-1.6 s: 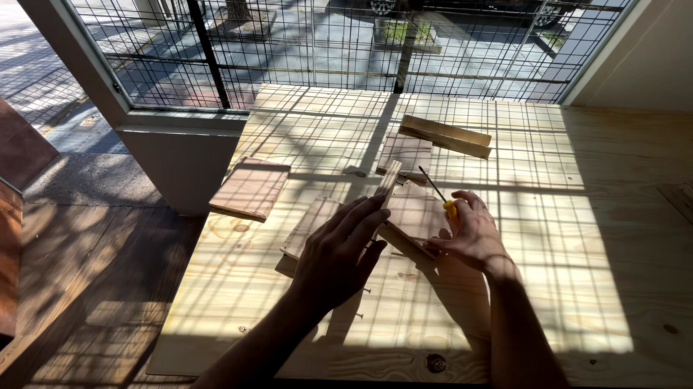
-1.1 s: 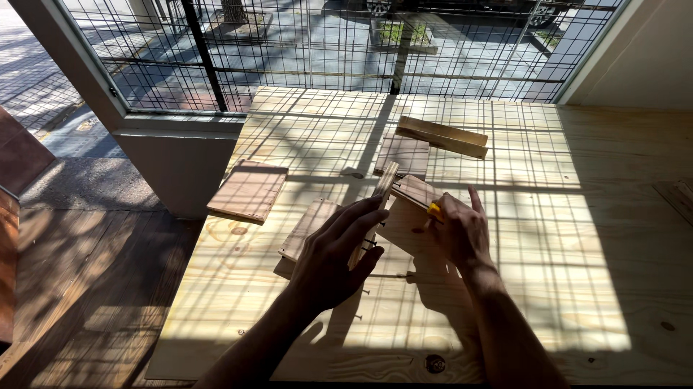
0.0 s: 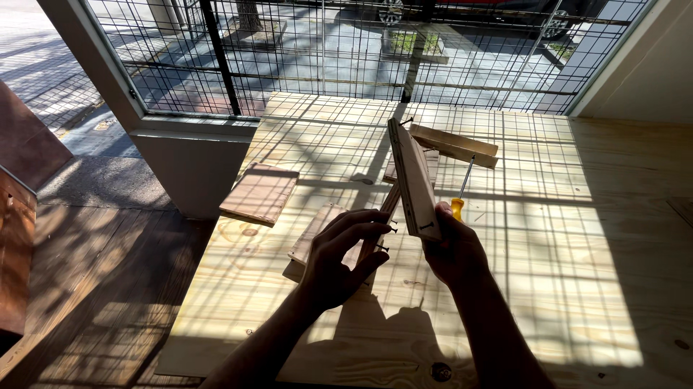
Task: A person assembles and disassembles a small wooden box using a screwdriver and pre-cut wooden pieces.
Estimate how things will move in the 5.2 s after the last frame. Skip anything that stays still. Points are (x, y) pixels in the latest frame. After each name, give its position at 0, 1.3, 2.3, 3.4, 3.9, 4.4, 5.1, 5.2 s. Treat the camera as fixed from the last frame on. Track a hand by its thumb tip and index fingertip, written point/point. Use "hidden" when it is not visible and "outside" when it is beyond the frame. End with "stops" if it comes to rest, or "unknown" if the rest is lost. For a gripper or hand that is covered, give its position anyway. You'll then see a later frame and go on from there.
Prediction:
yellow-handled screwdriver: (459, 197) (431, 206) (421, 211) (417, 212) (418, 229) (415, 245) (415, 294) (428, 288)
square wooden panel with four corner screws: (413, 178) (317, 169) (342, 182) (341, 185) (345, 189) (331, 187) stops
left hand: (389, 251)/(390, 230) (317, 189)/(307, 186) (348, 204)/(338, 192) (347, 206)/(338, 199) (350, 210)/(347, 214) (336, 208)/(333, 215) (332, 211)/(328, 215) (334, 213)/(328, 213)
right hand: (441, 209)/(447, 217) (393, 232)/(409, 226) (374, 241)/(394, 231) (387, 235)/(391, 225) (414, 251)/(396, 234) (405, 267)/(392, 246) (426, 318)/(412, 295) (435, 310)/(418, 288)

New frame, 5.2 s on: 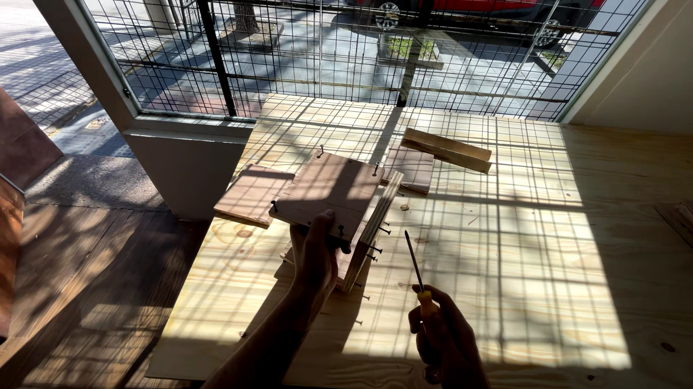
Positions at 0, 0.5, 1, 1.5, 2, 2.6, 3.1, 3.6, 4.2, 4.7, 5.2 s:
yellow-handled screwdriver: (422, 290) (404, 287) (405, 289) (400, 287) (400, 290) (398, 288) (396, 286) (399, 283) (433, 269) (440, 259) (440, 260)
right hand: (430, 312)/(413, 289) (410, 313)/(397, 293) (409, 314)/(397, 294) (403, 309)/(392, 290) (403, 313)/(392, 293) (401, 309)/(390, 292) (399, 307)/(388, 291) (401, 303)/(392, 285) (443, 295)/(440, 257) (452, 284)/(450, 253) (450, 282)/(450, 256)

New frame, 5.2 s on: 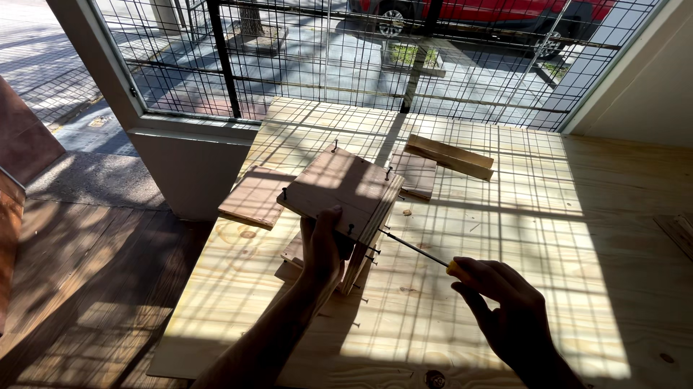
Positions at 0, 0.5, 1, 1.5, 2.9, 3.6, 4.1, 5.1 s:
right hand: (454, 288)/(456, 261) (456, 287)/(454, 261) (457, 280)/(455, 258) (458, 291)/(456, 276) (459, 282)/(460, 256) (459, 274)/(461, 253) (454, 292)/(456, 278) (449, 284)/(453, 268)

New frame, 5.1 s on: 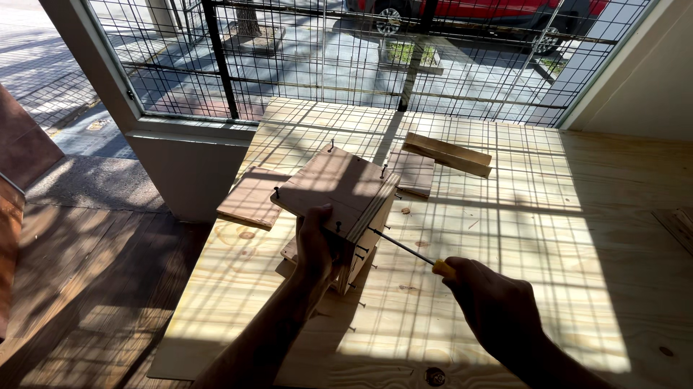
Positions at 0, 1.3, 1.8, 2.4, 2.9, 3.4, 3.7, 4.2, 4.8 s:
yellow-handled screwdriver: (433, 264) (433, 247) (428, 252) (422, 259) (424, 257) (434, 245) (423, 254) (430, 242) (421, 257)
left hand: (328, 208)/(323, 227) (326, 202)/(320, 215) stops
right hand: (447, 281)/(451, 265) (444, 260)/(451, 237) (442, 270)/(441, 252) (436, 283)/(440, 266) (444, 260)/(430, 270) (447, 261)/(446, 240) (436, 269)/(433, 253) (443, 255)/(441, 236) (440, 286)/(432, 263)

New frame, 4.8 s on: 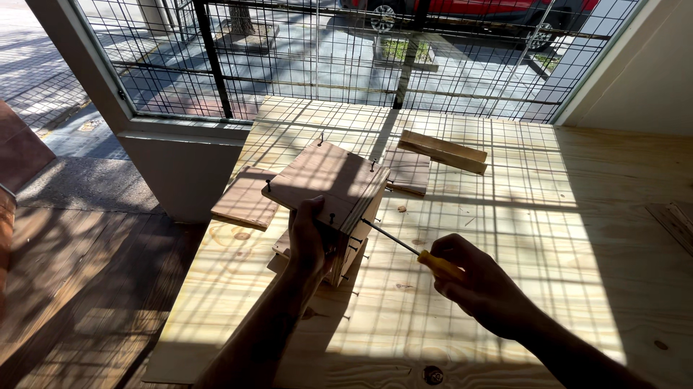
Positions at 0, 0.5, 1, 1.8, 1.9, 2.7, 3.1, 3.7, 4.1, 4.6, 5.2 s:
yellow-handled screwdriver: (419, 255) (422, 246) (425, 238) (417, 256) (417, 255) (415, 252) (417, 249) (413, 252) stops
right hand: (439, 284)/(430, 261) (439, 252)/(426, 248) (440, 256)/(436, 234) (433, 269)/(423, 268) (432, 283)/(424, 267) (420, 265)/(420, 268) (421, 261)/(430, 257) (430, 278)/(422, 260) (419, 264)/(425, 254) (417, 274)/(415, 260) (424, 246)/(414, 278)

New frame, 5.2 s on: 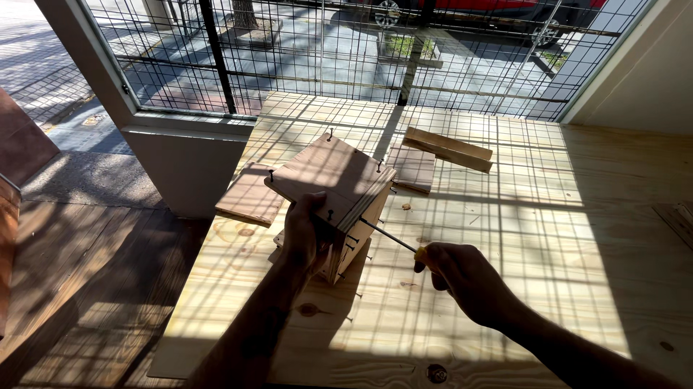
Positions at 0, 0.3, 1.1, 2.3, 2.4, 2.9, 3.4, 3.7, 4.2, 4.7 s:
yellow-handled screwdriver: (416, 252) (414, 255) (419, 247) (408, 254) (411, 252) (412, 255) (404, 260) (397, 262) (439, 182) (399, 157)
left hand: (324, 195)/(316, 217) (322, 195)/(316, 217) (321, 198)/(318, 221) (320, 196)/(313, 220) (324, 195)/(317, 217) (332, 200)/(320, 219) (329, 198)/(317, 218) (326, 194)/(322, 212) (314, 192)/(315, 214) (319, 226)/(314, 206)
right hand: (430, 245)/(419, 277) (428, 244)/(414, 280) (426, 260)/(430, 243) (419, 280)/(418, 264) (418, 272)/(420, 258) (414, 267)/(424, 261) (407, 255)/(430, 285) (399, 274)/(395, 287) (418, 186)/(417, 198) (379, 158)/(385, 162)

